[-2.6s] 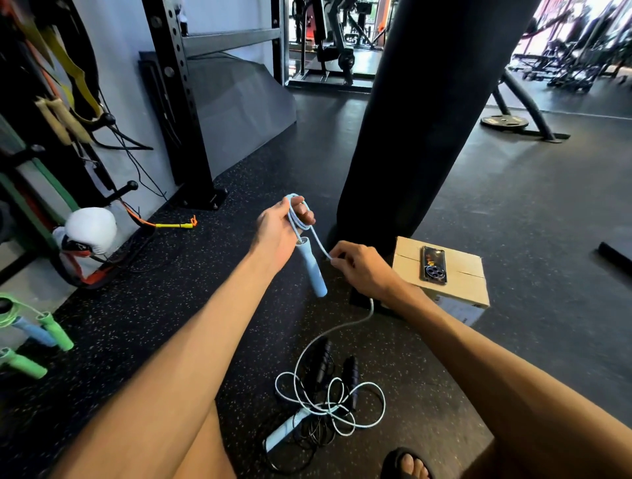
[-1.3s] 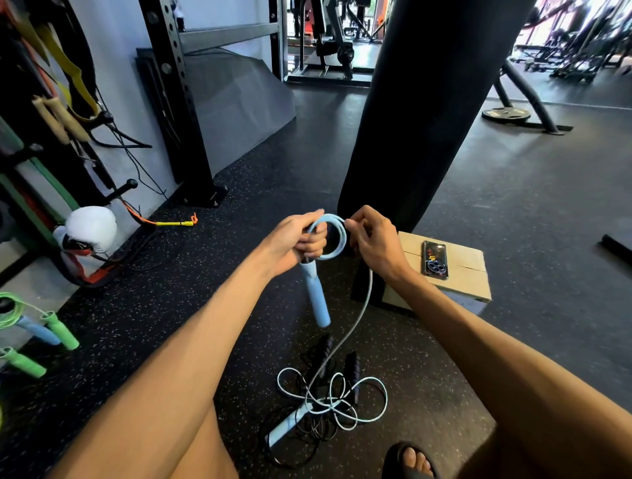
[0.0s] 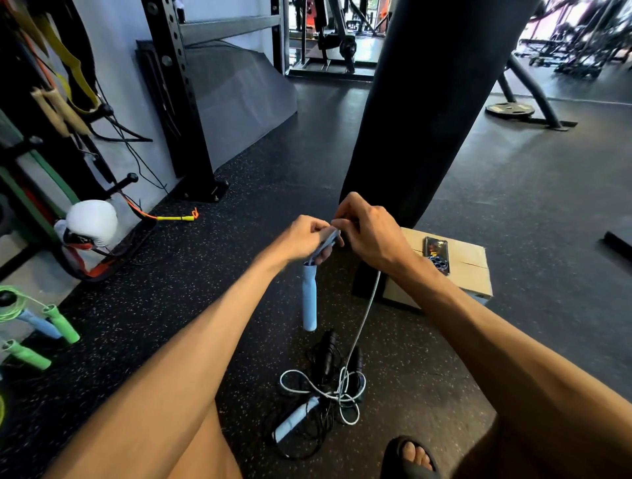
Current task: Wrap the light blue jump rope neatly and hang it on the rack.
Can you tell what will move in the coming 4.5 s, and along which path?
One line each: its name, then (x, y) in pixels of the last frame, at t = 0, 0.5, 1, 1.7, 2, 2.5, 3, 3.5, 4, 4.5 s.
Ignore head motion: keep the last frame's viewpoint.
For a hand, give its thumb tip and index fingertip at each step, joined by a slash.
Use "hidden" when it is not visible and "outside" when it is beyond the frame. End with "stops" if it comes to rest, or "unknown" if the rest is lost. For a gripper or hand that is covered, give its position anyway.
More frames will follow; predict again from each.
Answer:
light blue jump rope: (324, 245) (336, 243) (304, 226) (314, 238) (335, 258) (331, 230) (298, 223) (324, 237) (322, 236) (310, 221)
left hand: (337, 227)/(338, 245) (324, 204)/(323, 223) (285, 190)/(300, 197) (319, 221)/(323, 241) (336, 229)/(336, 248) (309, 195)/(315, 210) (281, 188)/(290, 202) (324, 202)/(320, 221) (319, 206)/(315, 226) (305, 208)/(300, 230)
right hand: (334, 219)/(340, 214) (349, 218)/(352, 231) (335, 297)/(333, 300) (338, 222)/(333, 231) (356, 209)/(350, 215) (335, 285)/(333, 287) (326, 245)/(333, 258) (336, 214)/(338, 227) (341, 284)/(337, 292) (365, 225)/(358, 230)

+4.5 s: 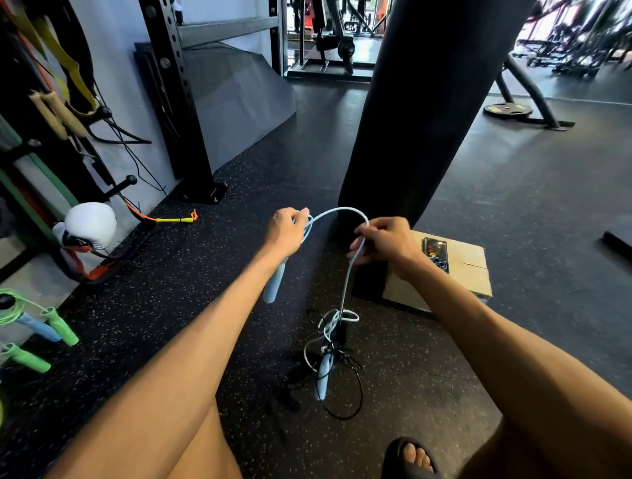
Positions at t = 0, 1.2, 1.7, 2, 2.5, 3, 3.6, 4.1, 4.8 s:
light blue jump rope: (309, 223) (316, 239) (327, 252) (320, 255) (339, 268) (332, 258) (330, 247) (307, 237) (342, 262)
black jump rope: (336, 363) (336, 363) (336, 363) (336, 363) (336, 363) (336, 363) (323, 356) (342, 347) (388, 298)
left hand: (304, 210)/(299, 232) (314, 223)/(317, 241) (321, 223)/(328, 240) (322, 219)/(327, 237) (338, 223)/(331, 251) (330, 220)/(312, 231) (327, 212)/(307, 223) (307, 203)/(297, 224) (354, 240)/(345, 257)
right hand: (364, 227)/(358, 232) (347, 235)/(350, 239) (351, 227)/(353, 232) (347, 233)/(350, 238) (350, 224)/(353, 230) (354, 302)/(356, 292) (308, 342)/(318, 334) (326, 331)/(339, 330) (353, 253)/(370, 256)

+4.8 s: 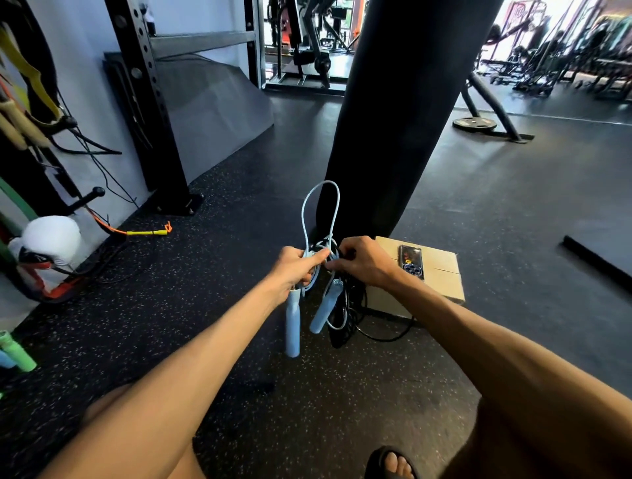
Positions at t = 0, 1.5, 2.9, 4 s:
light blue jump rope: (316, 272) (304, 272) (271, 253) (295, 276)
black jump rope: (351, 306) (296, 347) stops
left hand: (328, 249)/(319, 266) (302, 250)/(299, 257) (274, 226)/(269, 242) (300, 247)/(294, 260)
right hand: (327, 262)/(344, 264) (343, 292)/(344, 278) (346, 298)/(346, 290) (344, 263)/(339, 243)

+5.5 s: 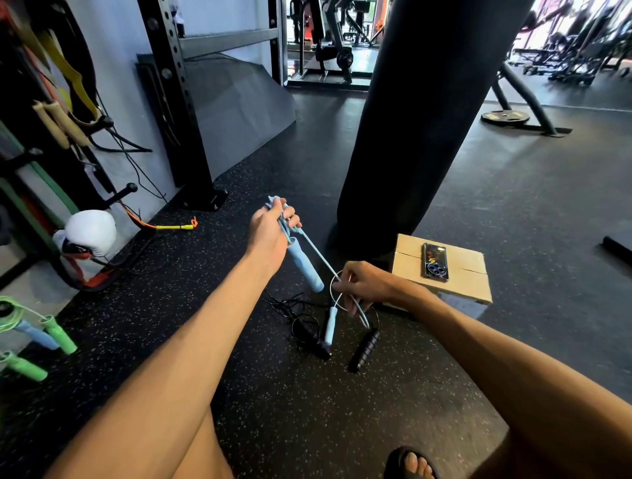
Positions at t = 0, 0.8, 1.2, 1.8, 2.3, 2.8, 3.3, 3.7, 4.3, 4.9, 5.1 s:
light blue jump rope: (292, 237) (318, 257) (339, 270) (294, 229) (299, 223) (338, 274) (310, 227) (285, 209) (329, 275) (332, 237) (313, 234)
left hand: (279, 200)/(285, 206) (326, 238)/(328, 252) (333, 234)/(331, 252) (278, 199)/(283, 204) (308, 231)/(305, 235) (339, 233)/(330, 257) (289, 201)/(298, 210) (293, 212)/(295, 223) (337, 244)/(334, 266) (310, 207)/(321, 218) (296, 206)/(308, 214)
right hand: (337, 284)/(344, 285) (343, 234)/(346, 239) (346, 229)/(360, 233) (345, 287)/(353, 288) (333, 253)/(335, 264) (348, 229)/(357, 237) (344, 270)/(349, 279) (333, 274)/(340, 279) (341, 239)/(350, 248) (356, 257)/(354, 274) (344, 275)/(349, 299)

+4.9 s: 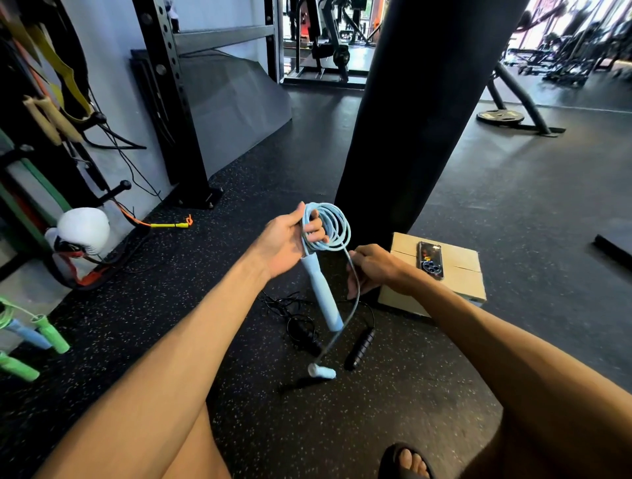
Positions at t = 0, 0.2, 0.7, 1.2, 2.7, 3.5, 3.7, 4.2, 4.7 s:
light blue jump rope: (328, 235) (308, 232) (303, 235) (332, 273) (319, 278) (184, 264) (149, 265) (60, 271) (23, 302)
left hand: (306, 205)/(316, 216) (292, 204)/(303, 212) (310, 238)/(307, 249) (335, 236)/(329, 256) (327, 243)/(324, 267) (176, 219)/(184, 253) (131, 232)/(148, 263) (33, 267)/(51, 277) (1, 315)/outside
right hand: (351, 255)/(349, 272) (339, 273)/(344, 297) (335, 258)/(340, 271) (342, 235)/(348, 244) (333, 243)/(336, 247) (204, 245)/(203, 251) (165, 250)/(165, 259) (68, 269)/(66, 274) (26, 290)/(30, 289)

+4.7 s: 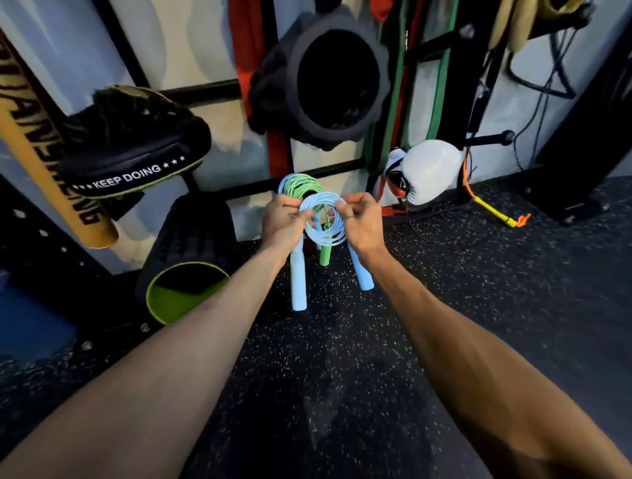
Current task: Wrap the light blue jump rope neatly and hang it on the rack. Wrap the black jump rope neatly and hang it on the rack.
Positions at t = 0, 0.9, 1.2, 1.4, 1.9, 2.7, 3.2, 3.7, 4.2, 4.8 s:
light blue jump rope: (324, 223) (307, 207) (329, 220) stops
left hand: (309, 213)/(302, 209) (290, 196)/(284, 185) (330, 255)/(320, 243) (390, 317)/(392, 313) outside outside unknown
right hand: (339, 203)/(341, 204) (328, 214)/(327, 208) (369, 274)/(365, 266) (426, 358)/(418, 355) outside outside unknown

